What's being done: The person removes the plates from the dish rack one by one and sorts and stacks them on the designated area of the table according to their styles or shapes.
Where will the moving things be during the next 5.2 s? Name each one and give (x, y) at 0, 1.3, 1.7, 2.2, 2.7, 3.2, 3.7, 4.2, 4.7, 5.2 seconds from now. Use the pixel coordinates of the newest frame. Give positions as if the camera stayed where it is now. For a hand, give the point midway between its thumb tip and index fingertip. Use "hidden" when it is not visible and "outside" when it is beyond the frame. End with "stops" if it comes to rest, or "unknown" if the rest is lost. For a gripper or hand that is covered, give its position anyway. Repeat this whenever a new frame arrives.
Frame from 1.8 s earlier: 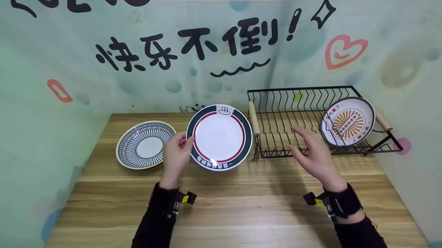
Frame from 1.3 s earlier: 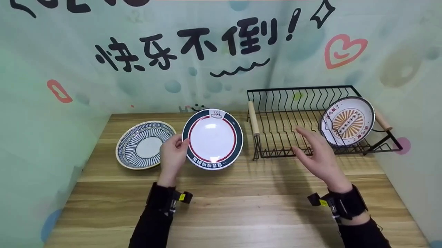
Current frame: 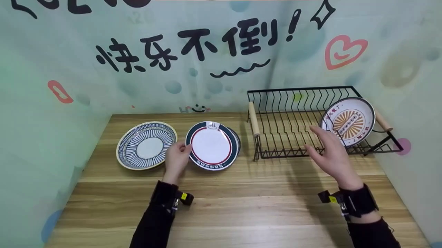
right hand: (308, 132) (320, 128) (327, 124) (331, 121) (336, 118) (342, 114) (351, 113) (359, 112) (366, 112) (369, 112)

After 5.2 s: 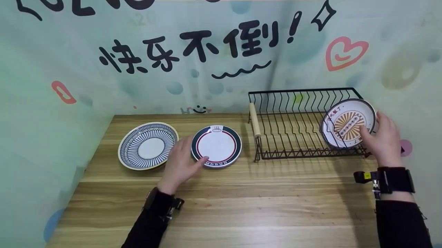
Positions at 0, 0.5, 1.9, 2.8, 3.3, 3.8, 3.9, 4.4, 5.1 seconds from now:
white plate with orange sunburst pattern: (349, 124) (349, 124) (349, 124) (349, 123) (349, 123) (354, 122) (354, 122) (358, 120) (368, 114)
left hand: (200, 141) (200, 140) (210, 140) (216, 140) (220, 138) (222, 137) (223, 137) (226, 134) (228, 133)
right hand: (370, 113) (371, 114) (369, 116) (370, 122) (370, 122) (376, 125) (376, 125) (380, 125) (393, 117)

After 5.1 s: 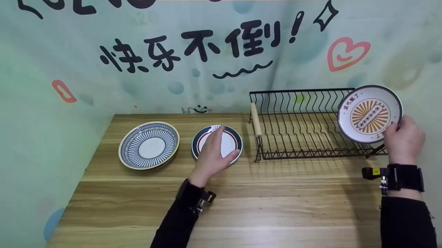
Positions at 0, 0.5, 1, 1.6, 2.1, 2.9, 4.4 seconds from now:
white plate with orange sunburst pattern: (370, 114) (365, 112) (356, 109) (340, 107) (328, 106) (307, 106) (271, 119)
right hand: (395, 118) (392, 117) (382, 116) (368, 116) (355, 110) (335, 112) (299, 120)

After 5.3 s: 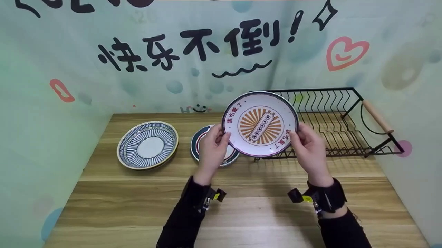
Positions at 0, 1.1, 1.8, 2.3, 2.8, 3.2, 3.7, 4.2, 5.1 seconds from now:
white plate with orange sunburst pattern: (260, 124) (249, 124) (237, 125) (229, 127) (223, 132) (220, 136) (217, 140) (216, 143) (215, 145)
left hand: (228, 125) (218, 126) (208, 127) (202, 129) (196, 133) (195, 136) (195, 138) (194, 140) (193, 142)
right hand: (289, 125) (280, 127) (288, 131) (291, 134) (293, 136) (297, 138) (302, 139) (307, 139) (309, 139)

